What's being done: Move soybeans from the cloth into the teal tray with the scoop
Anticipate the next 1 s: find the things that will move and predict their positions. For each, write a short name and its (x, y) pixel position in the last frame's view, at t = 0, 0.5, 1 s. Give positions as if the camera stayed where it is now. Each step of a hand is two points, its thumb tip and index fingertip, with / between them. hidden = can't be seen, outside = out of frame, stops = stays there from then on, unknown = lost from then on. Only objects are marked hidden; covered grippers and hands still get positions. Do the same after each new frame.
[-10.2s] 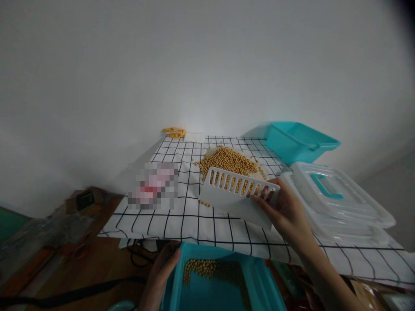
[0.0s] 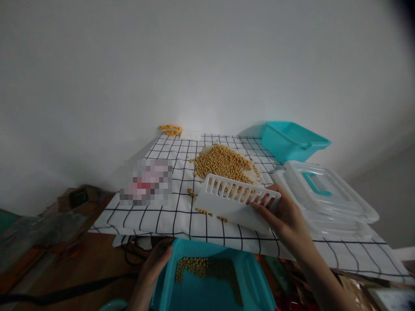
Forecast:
white slotted plastic scoop: (236, 201) (236, 219) (238, 197)
right hand: (251, 202)/(260, 201) (253, 213)/(260, 215) (252, 195)/(263, 197)

